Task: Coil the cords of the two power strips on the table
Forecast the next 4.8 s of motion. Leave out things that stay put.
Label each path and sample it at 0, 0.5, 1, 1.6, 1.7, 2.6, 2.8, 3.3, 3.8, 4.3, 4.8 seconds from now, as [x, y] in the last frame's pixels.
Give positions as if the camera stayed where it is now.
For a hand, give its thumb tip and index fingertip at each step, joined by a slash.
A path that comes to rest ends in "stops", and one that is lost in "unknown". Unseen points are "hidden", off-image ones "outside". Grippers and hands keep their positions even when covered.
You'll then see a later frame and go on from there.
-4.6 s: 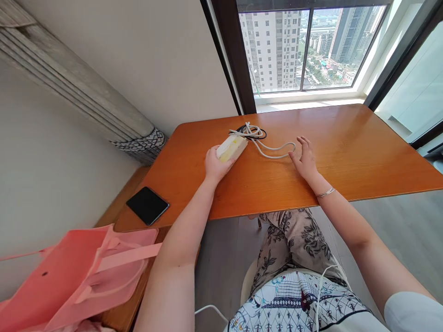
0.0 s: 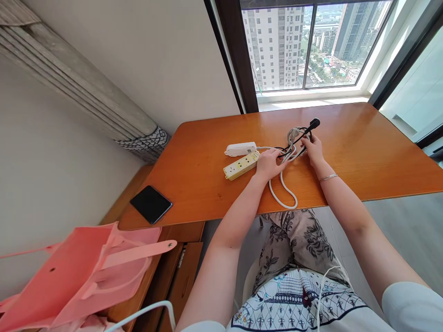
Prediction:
yellow power strip with black cord: [242, 166] [239, 167] [235, 171] [235, 170] [235, 170] [235, 170] [234, 171] [230, 172] [232, 170] [235, 169] [229, 172]
white power strip with grey cord: [241, 148] [240, 149] [236, 153] [236, 154] [237, 154] [242, 154] [241, 154] [239, 149] [241, 149] [244, 149] [254, 152]
left hand: [287, 162]/[283, 158] [278, 148]/[276, 141] [277, 147]/[265, 133] [285, 150]/[276, 148] [285, 150]/[275, 148] [280, 164]/[278, 166] [274, 152]/[275, 154] [255, 148]/[257, 144] [266, 156]/[271, 149] [277, 158]/[282, 154] [236, 135]/[250, 141]
right hand: [300, 138]/[304, 139] [300, 140]/[303, 133] [293, 142]/[293, 140] [298, 130]/[294, 140] [300, 130]/[298, 138] [311, 126]/[309, 128] [311, 126]/[307, 130] [304, 128]/[304, 132] [305, 136]/[308, 130] [302, 139]/[308, 130] [313, 128]/[312, 131]

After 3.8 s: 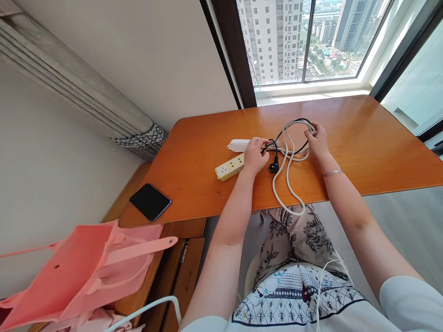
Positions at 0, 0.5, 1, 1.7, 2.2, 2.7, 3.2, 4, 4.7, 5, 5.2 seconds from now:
yellow power strip with black cord: [230, 167] [233, 165] [227, 169] [227, 168] [228, 168] [226, 167] [249, 159] [238, 165] [247, 160] [227, 166] [227, 166]
white power strip with grey cord: [239, 145] [242, 145] [253, 148] [253, 147] [235, 148] [234, 147] [251, 146] [251, 146] [258, 130] [246, 128] [250, 131]
left hand: [264, 152]/[270, 144] [276, 154]/[280, 150] [233, 131]/[248, 137] [245, 132]/[247, 133] [255, 134]/[253, 130] [255, 125]/[258, 128] [252, 114]/[251, 120] [251, 152]/[250, 148] [255, 131]/[257, 127] [266, 127]/[268, 125] [283, 136]/[285, 124]
right hand: [304, 131]/[307, 125] [301, 134]/[307, 125] [312, 123]/[311, 126] [316, 120]/[315, 123] [314, 123]/[311, 123] [310, 125]/[310, 125] [308, 127]/[309, 126] [306, 129]/[309, 126] [306, 128]/[308, 124] [307, 123]/[305, 125] [310, 122]/[305, 123]

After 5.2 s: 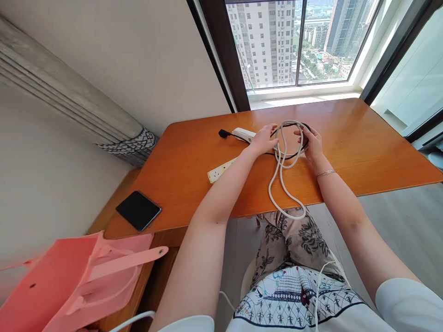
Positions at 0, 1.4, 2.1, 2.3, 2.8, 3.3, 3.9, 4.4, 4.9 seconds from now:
yellow power strip with black cord: [221, 171] [241, 160] [218, 174] [218, 173] [217, 174] [222, 171] stops
white power strip with grey cord: [244, 135] [248, 137] [255, 141] [254, 141] [249, 138] [249, 137] [249, 136] [247, 138] [249, 140]
left hand: [277, 139]/[278, 127] [223, 106]/[224, 110] [247, 131]/[244, 134] [245, 131]/[241, 133] [232, 128]/[232, 131] [246, 131]/[253, 138] [255, 141]/[255, 145] [256, 140]/[260, 142] [261, 139]/[264, 148]
right hand: [302, 125]/[299, 127] [299, 130]/[303, 125] [285, 136]/[284, 139] [283, 142]/[286, 144] [288, 133]/[291, 136] [294, 129]/[295, 133] [292, 128]/[293, 134] [311, 118]/[307, 126] [315, 117]/[308, 125]

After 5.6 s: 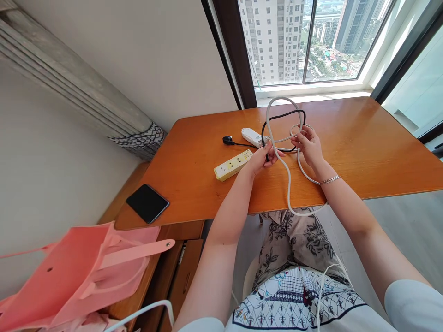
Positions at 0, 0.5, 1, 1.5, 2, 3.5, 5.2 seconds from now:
yellow power strip with black cord: [233, 165] [233, 165] [233, 165] [233, 165] [222, 170] [224, 168] [266, 152]
left hand: [274, 135]/[282, 156] [280, 149]/[280, 169] [281, 149]/[278, 168] [288, 157]/[288, 166] [218, 125]/[237, 136] [256, 138]/[258, 142] [243, 97]/[249, 109]
right hand: [294, 134]/[299, 127] [304, 129]/[309, 128] [315, 123]/[313, 121] [327, 115]/[319, 126] [346, 127]/[351, 115] [306, 144]/[305, 142] [289, 135]/[289, 137]

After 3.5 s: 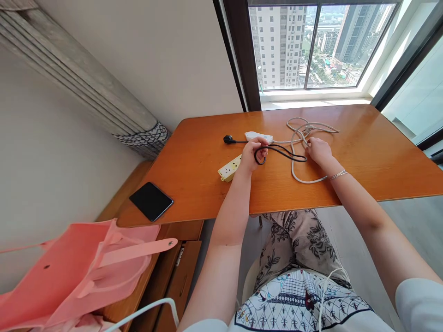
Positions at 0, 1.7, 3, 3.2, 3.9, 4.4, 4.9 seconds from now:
yellow power strip with black cord: [230, 168] [272, 154] [282, 142] [285, 144] [286, 154] [266, 146] [257, 204]
left hand: [263, 140]/[265, 144] [254, 100]/[259, 111] [271, 129]/[272, 130] [281, 142]/[279, 132] [286, 149]/[288, 140] [258, 121]/[247, 96] [267, 132]/[278, 150]
right hand: [309, 148]/[308, 146] [294, 138]/[294, 140] [276, 165]/[273, 158] [280, 165]/[272, 153] [291, 162]/[291, 163] [325, 134]/[320, 130] [315, 85]/[300, 93]

